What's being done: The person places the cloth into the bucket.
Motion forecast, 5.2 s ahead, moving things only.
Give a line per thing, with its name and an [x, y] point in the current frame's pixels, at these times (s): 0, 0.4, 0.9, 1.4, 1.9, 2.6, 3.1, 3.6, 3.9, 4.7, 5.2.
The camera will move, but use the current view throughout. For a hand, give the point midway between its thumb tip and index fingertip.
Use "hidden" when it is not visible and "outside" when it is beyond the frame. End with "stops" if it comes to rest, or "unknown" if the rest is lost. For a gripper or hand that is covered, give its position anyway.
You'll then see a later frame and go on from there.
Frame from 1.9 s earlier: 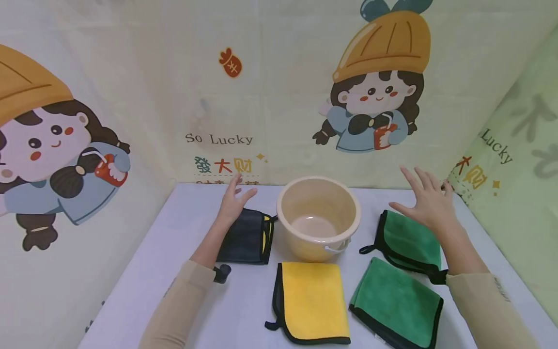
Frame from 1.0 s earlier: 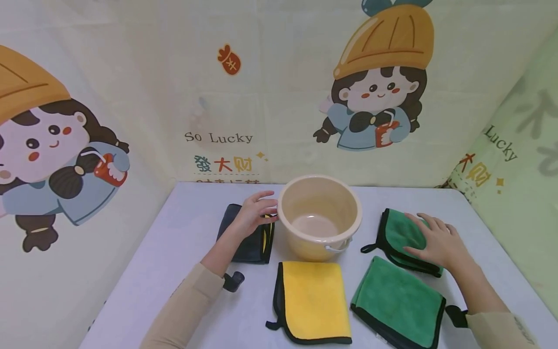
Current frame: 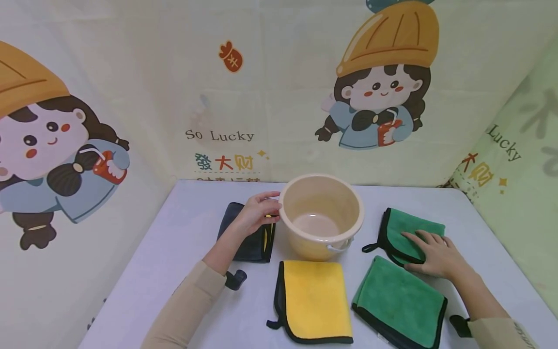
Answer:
green cloth with black trim: [412, 238] [412, 234] [412, 232] [413, 229] [412, 215] [385, 181] [344, 186] [323, 194] [318, 197] [316, 206] [315, 208]
right hand: [406, 252] [408, 249] [408, 247] [413, 243] [419, 218] [398, 186] [354, 190] [326, 204] [319, 206] [309, 213] [306, 214]

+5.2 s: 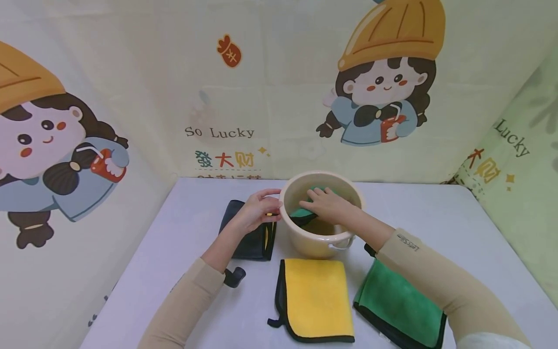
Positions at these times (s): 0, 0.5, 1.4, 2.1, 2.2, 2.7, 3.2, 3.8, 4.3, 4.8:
right hand: [307, 212] [311, 216] [310, 219] [337, 198] [348, 200] [390, 232] [390, 274] [381, 300] [376, 306] [380, 301]

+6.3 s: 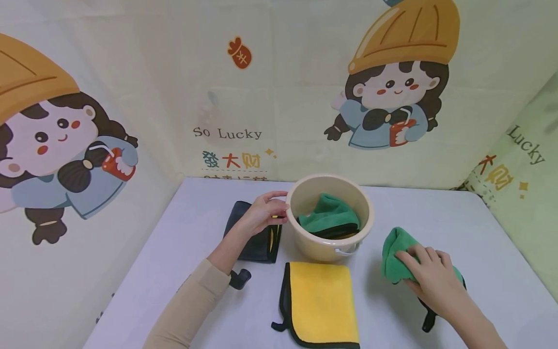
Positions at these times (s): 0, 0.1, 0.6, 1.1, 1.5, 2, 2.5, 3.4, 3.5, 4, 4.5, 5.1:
green cloth with black trim: [418, 263] [418, 254] [405, 213] [374, 199] [347, 201] [331, 206] [330, 209] [331, 211] [330, 211] [333, 215] stops
right hand: [395, 270] [399, 262] [390, 224] [354, 212] [324, 211] [307, 217] [306, 223] [308, 230] [309, 230] [318, 214] [336, 233] [343, 285]

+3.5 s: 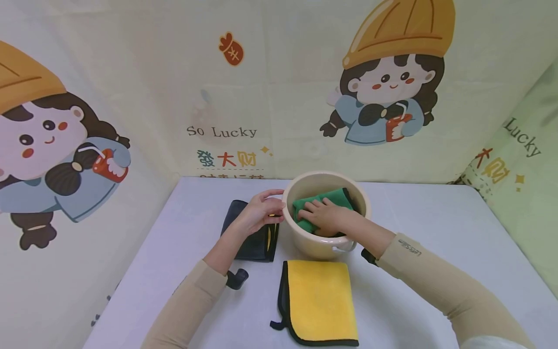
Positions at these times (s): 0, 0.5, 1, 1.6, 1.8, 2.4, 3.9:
right hand: [305, 229] [315, 212] [332, 231] [339, 284] [334, 297] [326, 325] [328, 308]

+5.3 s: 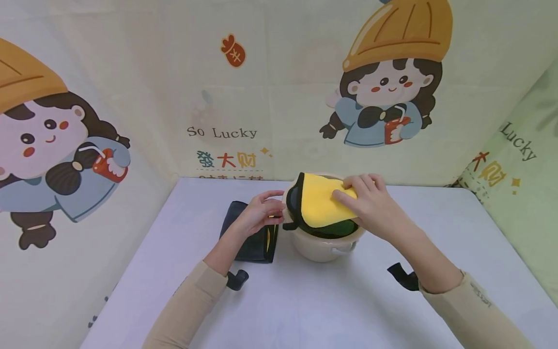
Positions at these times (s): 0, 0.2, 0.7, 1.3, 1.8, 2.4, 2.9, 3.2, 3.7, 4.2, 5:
right hand: [342, 205] [333, 204] [321, 213] [319, 222] [325, 197] [376, 185] [367, 199] stops

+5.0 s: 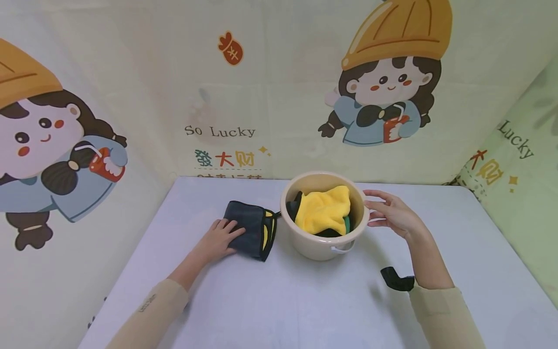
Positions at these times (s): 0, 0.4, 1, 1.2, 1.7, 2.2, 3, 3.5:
dark gray cloth with yellow lining: [249, 230] [249, 229] [245, 213] [244, 200] [261, 183] [296, 192] [329, 202] [326, 205]
left hand: [239, 243] [238, 240] [234, 215] [232, 202] [248, 183] [285, 187] [324, 208] [328, 219]

